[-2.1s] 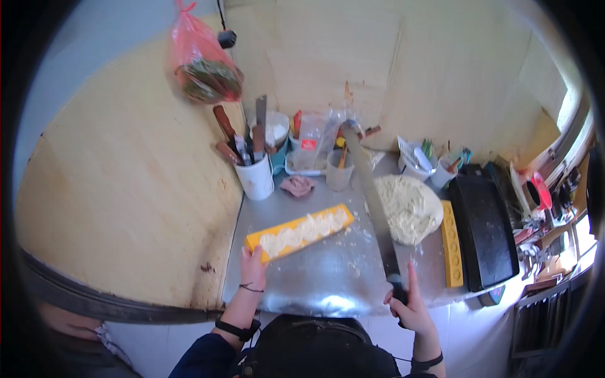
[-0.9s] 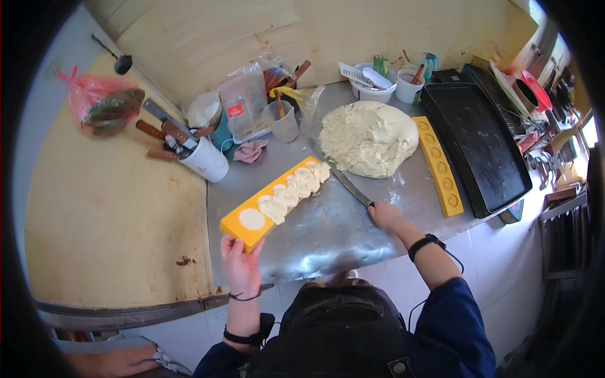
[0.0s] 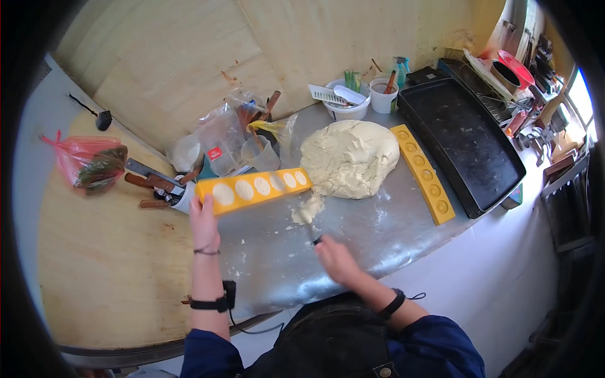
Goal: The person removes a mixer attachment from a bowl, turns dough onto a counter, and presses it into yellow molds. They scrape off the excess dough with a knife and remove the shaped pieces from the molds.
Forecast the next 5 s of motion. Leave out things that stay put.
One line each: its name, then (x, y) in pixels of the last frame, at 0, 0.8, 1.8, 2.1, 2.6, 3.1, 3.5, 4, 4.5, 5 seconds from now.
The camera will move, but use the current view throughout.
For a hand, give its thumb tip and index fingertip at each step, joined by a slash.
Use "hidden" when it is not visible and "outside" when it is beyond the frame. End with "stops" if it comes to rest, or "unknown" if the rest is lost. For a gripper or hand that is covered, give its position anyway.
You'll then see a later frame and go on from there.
long black-handled knife: (310, 229) (332, 202) (353, 151) stops
yellow six-hole mold plate: (255, 188) (229, 226) (294, 282) (283, 244) (283, 253) (285, 253) (285, 253) (289, 252) (288, 253) (277, 216)
yellow studded mold base: (256, 197) (232, 234) hidden hidden hidden hidden hidden hidden hidden (289, 256)
left hand: (214, 196)/(211, 195) (186, 255)/(183, 252) (247, 292)/(243, 294) (238, 256)/(233, 258) (250, 250)/(243, 234) (273, 245)/(267, 227) (255, 250)/(251, 233) (253, 259)/(245, 241) (242, 274)/(238, 252) (234, 258)/(223, 234)
right hand: (319, 244)/(322, 247) (353, 224)/(361, 226) (328, 282)/(322, 259) (310, 247)/(308, 224) (301, 233)/(303, 209) (284, 245)/(282, 223) (269, 255)/(267, 234) (252, 264)/(253, 238) (272, 269)/(266, 241) (275, 241)/(263, 216)

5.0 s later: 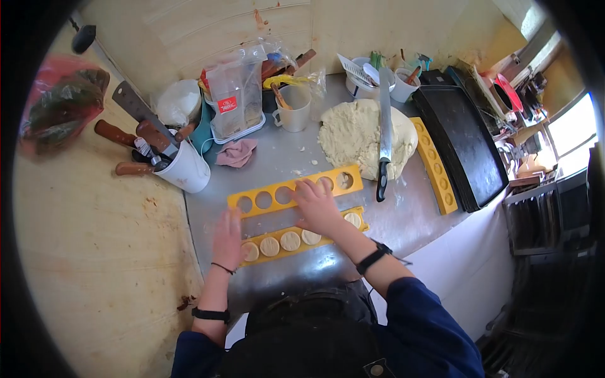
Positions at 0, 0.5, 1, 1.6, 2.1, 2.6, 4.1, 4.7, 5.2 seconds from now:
round shaped dough piece: (250, 251) (251, 252) (239, 252) (407, 231) (398, 225) stops
round shaped dough piece: (353, 220) (348, 224) (364, 216) (419, 212) stops
round shaped dough piece: (269, 247) (269, 247) (269, 247) (269, 247) (271, 247) (270, 245) (384, 210) stops
round shaped dough piece: hidden (331, 229) (331, 229) (331, 229) (331, 229) (330, 229) (418, 186) stops
round shaped dough piece: (311, 236) (311, 236) (311, 236) (311, 236) (311, 236) (311, 236) (311, 236) (308, 234) (340, 230)
left hand: (242, 243)/(231, 213) (258, 261)/(253, 243) (247, 257)/(239, 245) (406, 233)/(408, 228) (301, 250)/(299, 232) (278, 256)/(276, 237) (336, 238)/(334, 222) (298, 247)/(297, 231) (289, 242)/(280, 231)
right hand: (302, 223)/(293, 192) (348, 233)/(341, 215) (359, 228)/(359, 214) (417, 213)/(412, 206) (356, 231)/(348, 217) (325, 236)/(318, 222) (365, 218)/(360, 204) (305, 244)/(301, 225) (343, 236)/(339, 222)

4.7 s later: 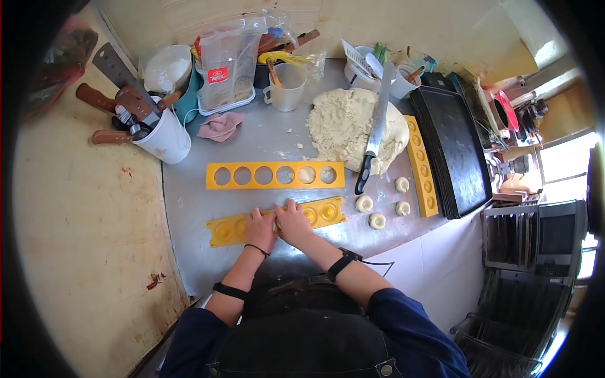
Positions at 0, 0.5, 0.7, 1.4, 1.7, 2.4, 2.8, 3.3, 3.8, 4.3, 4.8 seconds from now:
long black-handled knife: (377, 128) (377, 128) (377, 128) (377, 128) (377, 128) (377, 128) (377, 128) (377, 128) (377, 128) (357, 156) (247, 157)
yellow six-hole mold plate: (275, 175) (275, 175) (275, 175) (275, 175) (277, 176) (283, 219) (277, 220) (279, 219) (280, 220) (280, 218) (276, 232)
yellow studded mold base: (276, 221) (276, 221) (276, 221) (276, 221) (276, 221) (276, 221) (276, 221) (276, 221) (281, 228) (281, 227) (277, 241)
round shaped dough piece: (265, 223) (260, 224) (322, 233) (361, 232) stops
round shaped dough piece: (285, 219) (318, 220) (372, 232) (412, 215) stops
left hand: (273, 231)/(273, 215) (264, 227)/(256, 214) (315, 226)/(320, 221) (356, 229)/(356, 218) (262, 194)/(261, 161) (269, 237)/(261, 210) (263, 238)/(255, 210) (267, 236)/(258, 208) (268, 236)/(259, 207) (267, 238)/(258, 210) (266, 254)/(256, 225)
right hand: (280, 230)/(278, 209) (321, 226)/(318, 211) (383, 230)/(369, 221) (417, 215)/(417, 204) (359, 190)/(355, 170) (336, 218)/(327, 192) (329, 221)/(320, 193) (332, 219)/(324, 190) (347, 193)/(361, 167) (371, 218)/(377, 207) (305, 162)/(302, 149)

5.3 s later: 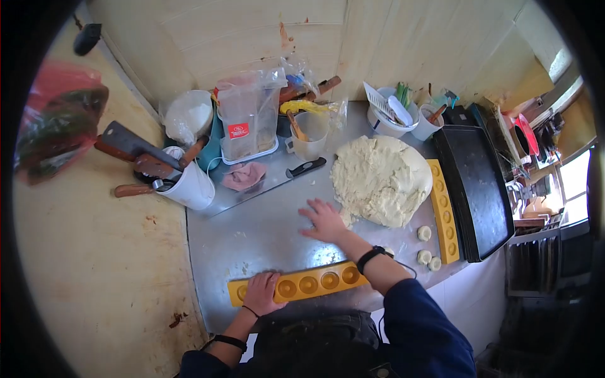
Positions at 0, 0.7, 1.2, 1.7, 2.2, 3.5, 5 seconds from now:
yellow six-hole mold plate: (299, 284) (298, 282) (283, 273) (278, 269) (278, 267) (283, 266) (275, 269)
yellow studded mold base: (299, 292) (298, 294) (285, 279) (281, 274) stops
clump of dough scraps: (344, 215) (345, 199) (340, 193) (333, 247) (328, 250) (348, 261) (348, 261)
small lump of dough: hidden hidden hidden hidden hidden (372, 204) (306, 257)
left hand: (286, 302)/(279, 275) (285, 303)/(278, 275) (273, 292)/(264, 265) (269, 285)/(259, 259) stops
right hand: (308, 227)/(309, 206) (338, 208)/(337, 196) (332, 188)/(335, 182) (325, 253)/(331, 249) (309, 249)/(315, 243) (362, 204)/(360, 195) (288, 264)/(291, 248)

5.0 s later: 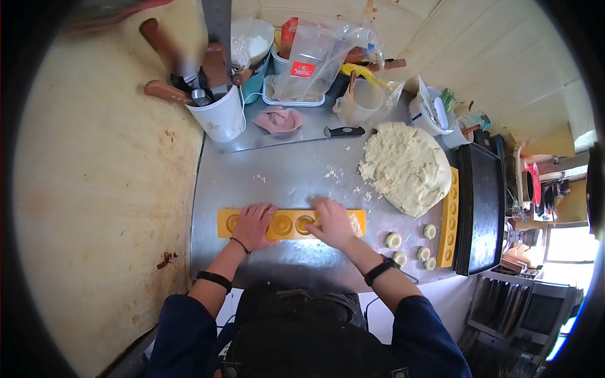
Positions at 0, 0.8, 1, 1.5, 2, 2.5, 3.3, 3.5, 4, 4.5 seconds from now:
yellow six-hole mold plate: (292, 224) (307, 235) (314, 236) (315, 236) (316, 236) (310, 237) (310, 235) (311, 237) (315, 234) (317, 233)
yellow studded mold base: (292, 232) (306, 243) (313, 243) (315, 243) (315, 244) (310, 244) (309, 243) (309, 244) (314, 241) (315, 241)
small lump of dough: (326, 219) (348, 237) stops
small lump of dough: hidden (368, 174) (362, 174) (380, 186) (365, 178) (324, 234) (323, 235) (328, 237) stops
left hand: (276, 241)/(275, 209) (290, 251)/(289, 220) (297, 252)/(297, 221) stops
right hand: (309, 222)/(316, 206) (367, 166)/(367, 174) (358, 167)/(362, 161) (374, 189)/(376, 183) (363, 168)/(362, 167) (321, 238)/(329, 235) (304, 215)/(311, 215) (316, 205)/(321, 207) (324, 211)/(331, 213) (430, 162)/(432, 163)

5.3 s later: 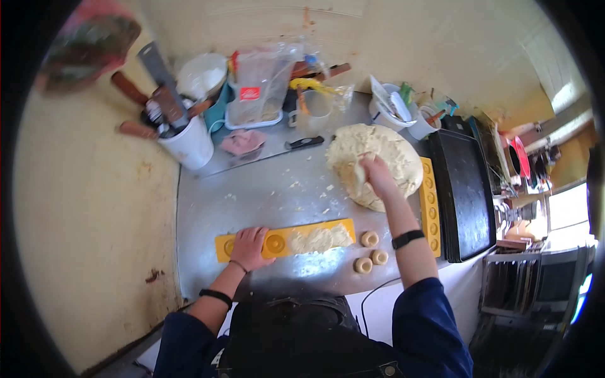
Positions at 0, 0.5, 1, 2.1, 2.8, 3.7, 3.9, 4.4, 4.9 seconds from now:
yellow six-hole mold plate: (285, 241) (278, 243) (277, 241) (288, 240) (293, 237) (291, 240) (291, 240) (293, 242) (297, 247)
yellow studded mold base: (285, 249) (279, 251) (278, 248) (288, 247) (292, 245) (291, 248) (291, 248) (294, 250) (299, 255)
small lump of dough: (360, 172) (273, 244) (272, 240) (280, 246) stops
small lump of dough: hidden hidden hidden hidden (377, 160) (279, 228) (254, 245) (264, 242) (267, 246)
left hand: (272, 258)/(266, 229) (257, 262)/(254, 229) (258, 260)/(252, 230) (262, 259)/(254, 231) (261, 260)/(254, 230) (243, 206)/(263, 201) (247, 216)/(255, 221) (273, 241)/(267, 240) (277, 242)/(270, 238)
right hand: (360, 159)/(358, 159) (267, 247)/(276, 242) (255, 235)/(262, 227) (283, 203)/(290, 210) (367, 157)/(370, 152) (248, 216)/(256, 204) (268, 219)/(268, 208) (335, 222)/(336, 217) (326, 232)/(330, 230)

